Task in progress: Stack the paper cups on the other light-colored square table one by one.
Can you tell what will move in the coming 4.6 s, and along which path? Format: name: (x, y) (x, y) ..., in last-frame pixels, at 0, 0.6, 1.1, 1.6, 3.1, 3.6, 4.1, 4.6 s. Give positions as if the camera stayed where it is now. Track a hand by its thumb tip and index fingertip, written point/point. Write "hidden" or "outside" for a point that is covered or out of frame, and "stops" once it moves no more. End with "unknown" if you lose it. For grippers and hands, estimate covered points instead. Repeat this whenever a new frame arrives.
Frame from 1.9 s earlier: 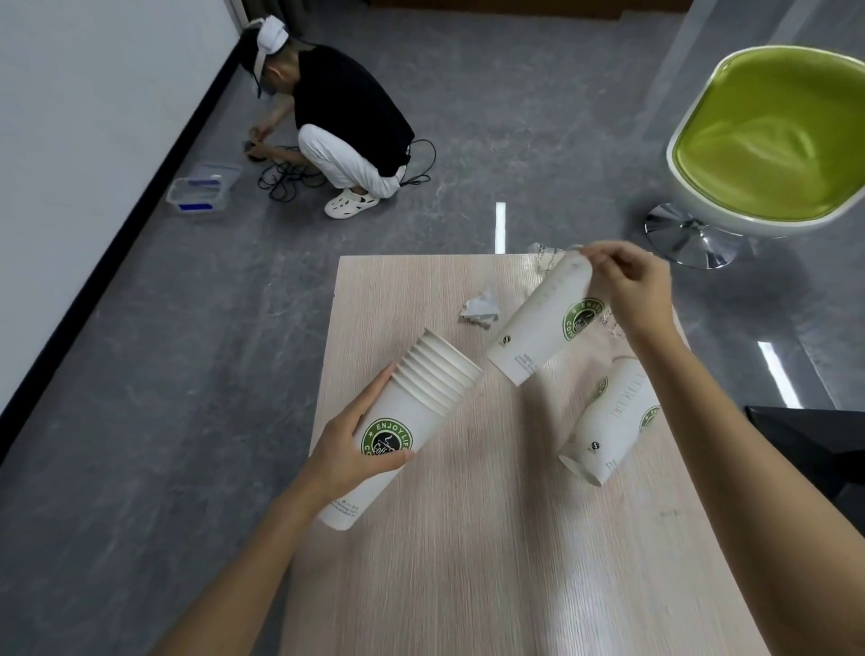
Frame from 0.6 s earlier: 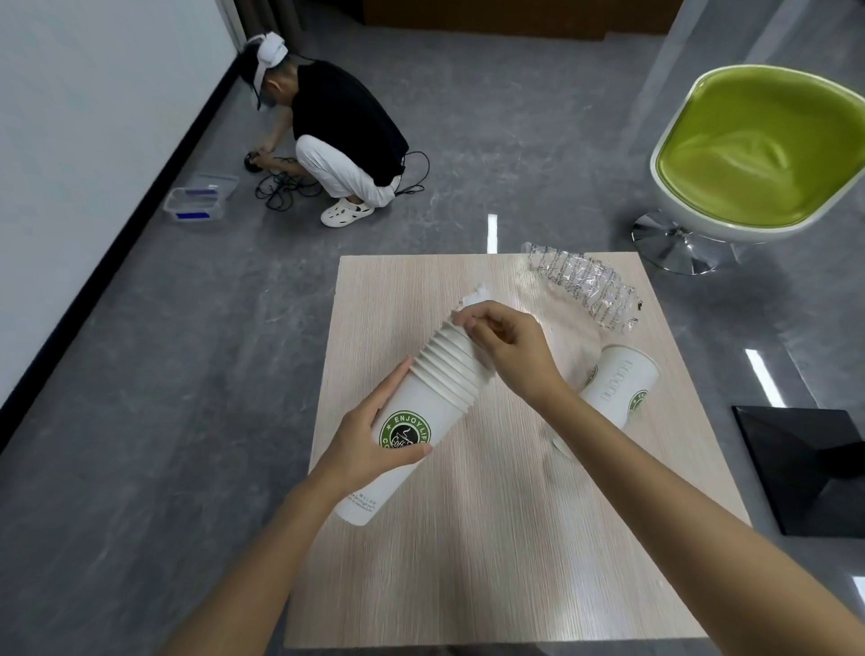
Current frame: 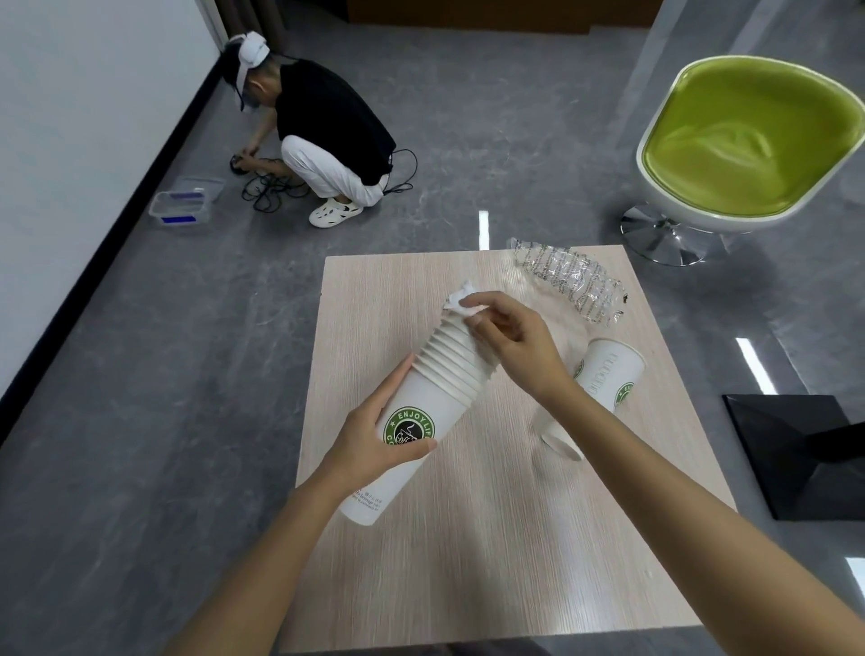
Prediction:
shorter stack of paper cups: (416, 422) (461, 412) (456, 416) (453, 422) (411, 440) (410, 445) (412, 463) (412, 464)
white paper cup with green logo: (599, 388) (593, 396) (598, 408) (589, 418) (485, 343) (472, 357) (464, 364) (461, 370)
left hand: (433, 445)/(410, 357) (468, 443)/(453, 355) (464, 446)/(447, 360) (461, 452)/(443, 365) (421, 476)/(404, 380) (429, 476)/(408, 380) (445, 477)/(415, 377) (448, 475)/(417, 377)
right hand: (473, 318)/(461, 311) (597, 322)/(584, 317) (608, 343)/(594, 338) (610, 355)/(596, 354) (500, 310)/(486, 306) (479, 335)/(462, 332) (467, 344)/(447, 344) (466, 348)/(446, 349)

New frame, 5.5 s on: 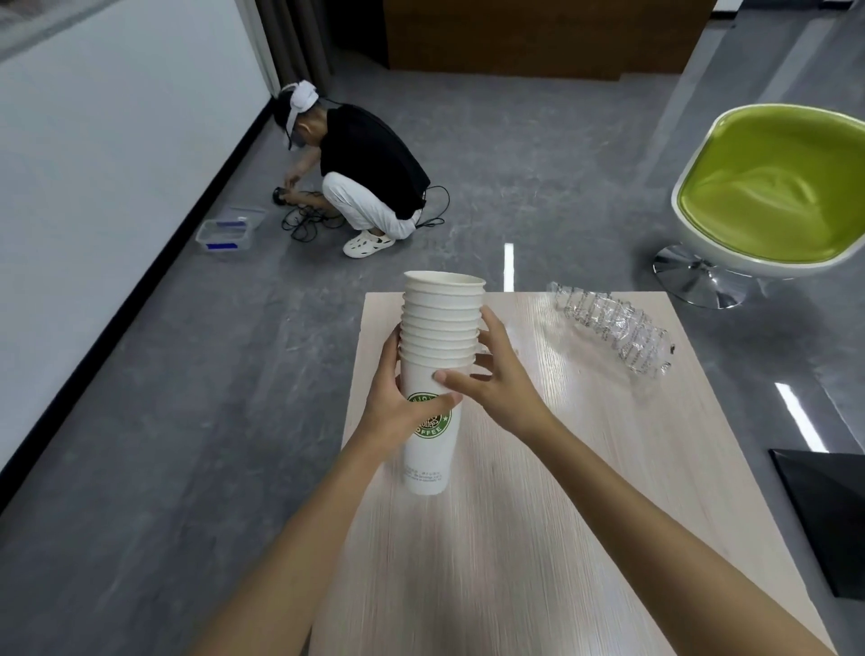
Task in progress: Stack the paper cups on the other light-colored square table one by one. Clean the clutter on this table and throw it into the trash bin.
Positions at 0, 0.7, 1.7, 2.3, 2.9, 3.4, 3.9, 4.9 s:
shorter stack of paper cups: (437, 381) (421, 306) (410, 300) stops
white tissue scrap: (502, 342) (502, 342) (502, 342) (502, 342) (502, 342) (511, 340) (512, 355) (541, 361)
left hand: (463, 399)/(414, 327) (434, 335)/(400, 290) (408, 340)/(385, 313) (423, 380)/(435, 378) (493, 375)/(502, 372) (517, 352)/(514, 327) (510, 358)/(516, 348) (539, 360)/(540, 363)
right hand: (433, 374)/(469, 301) (423, 328)/(443, 262) (450, 316)/(460, 291) (521, 376)/(508, 370) (565, 444)/(559, 421) (569, 450)/(560, 427) (567, 451)/(559, 427) (619, 347)/(616, 328)

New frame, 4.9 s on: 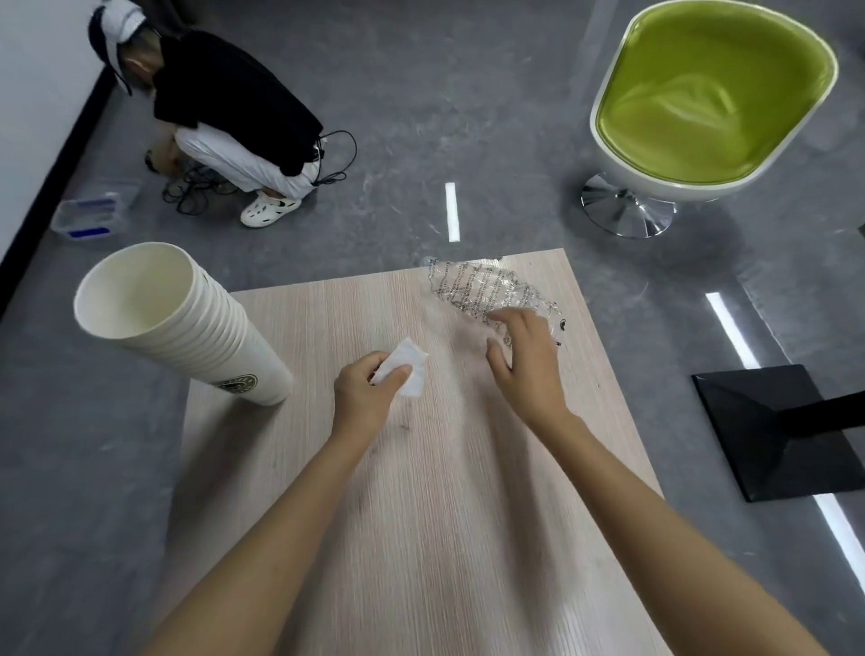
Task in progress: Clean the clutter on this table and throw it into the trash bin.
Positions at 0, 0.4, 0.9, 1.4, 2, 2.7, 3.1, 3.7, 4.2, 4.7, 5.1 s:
white tissue scrap: (404, 368) (402, 364) (399, 367) (411, 438) outside hidden hidden hidden hidden outside outside
clear printed plastic wrapper: (495, 295) (483, 296) (486, 313) (528, 414) outside hidden hidden hidden hidden outside outside
left hand: (403, 367)/(404, 370) (402, 363)/(403, 366) (398, 366)/(396, 379) (413, 441)/(409, 460) outside unknown
right hand: (493, 339)/(490, 316) (493, 321)/(525, 285) (517, 312)/(519, 319) (570, 437)/(572, 447) outside unknown

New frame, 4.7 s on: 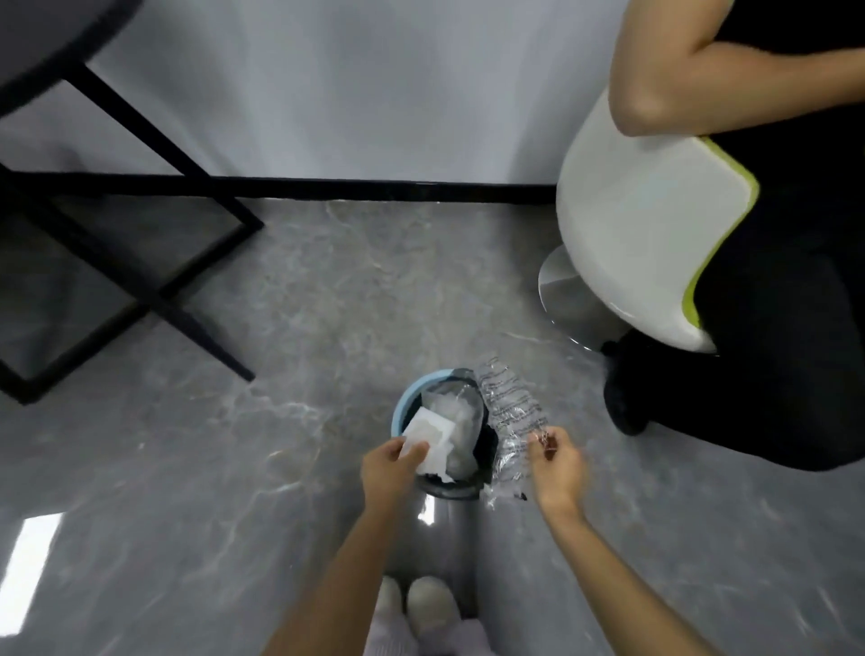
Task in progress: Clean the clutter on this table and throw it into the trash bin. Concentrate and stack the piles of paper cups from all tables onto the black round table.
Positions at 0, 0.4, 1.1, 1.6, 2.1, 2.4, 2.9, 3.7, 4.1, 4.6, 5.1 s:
clear printed plastic wrapper: (511, 426) (468, 428) (468, 437) (468, 437) (468, 437) hidden hidden hidden hidden hidden hidden
left hand: (424, 447)/(428, 448) (438, 437)/(429, 430) (331, 384)/(347, 384) unknown
right hand: (530, 438)/(532, 444) (492, 427)/(498, 428) (491, 357)/(481, 356) unknown

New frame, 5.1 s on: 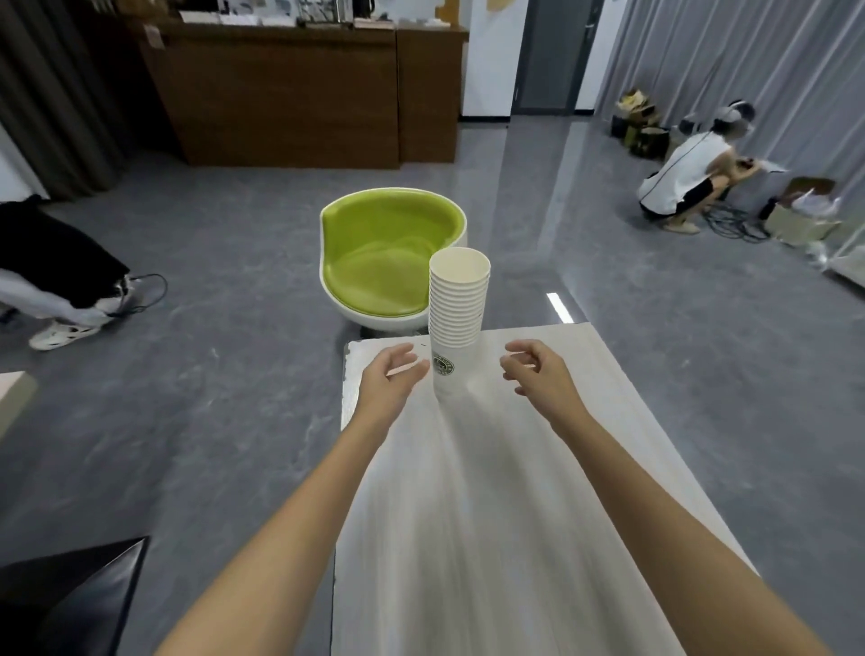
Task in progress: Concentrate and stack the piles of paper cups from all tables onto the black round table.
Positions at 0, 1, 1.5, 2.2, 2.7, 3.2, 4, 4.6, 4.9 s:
taller stack of paper cups: (456, 321) (455, 318) (432, 306) (95, 424) outside outside outside outside outside
left hand: (427, 361)/(416, 346) (462, 334)/(438, 304) (442, 320)/(421, 290) (37, 450)/(36, 392) outside outside outside outside outside
right hand: (503, 358)/(504, 350) (455, 336)/(467, 307) (430, 317)/(444, 280) (31, 475)/(86, 372) outside outside outside outside outside

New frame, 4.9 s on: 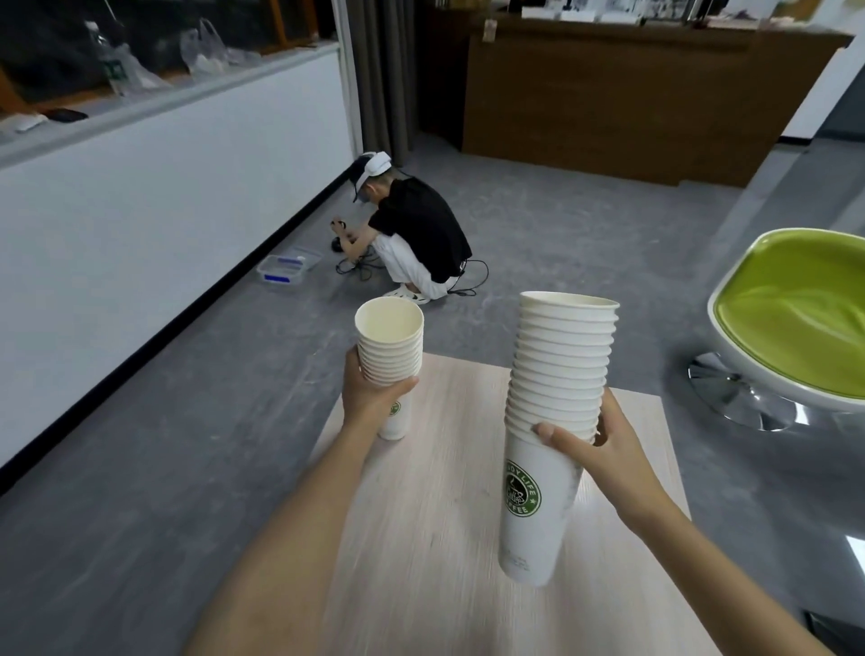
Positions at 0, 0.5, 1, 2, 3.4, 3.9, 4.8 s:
shorter stack of paper cups: (391, 368) (461, 372) outside hidden hidden hidden hidden
taller stack of paper cups: (551, 436) (646, 448) outside hidden hidden hidden hidden
left hand: (418, 382)/(370, 348) (489, 386)/(452, 329) outside unknown
right hand: (544, 437)/(556, 382) (640, 453)/(652, 381) outside unknown

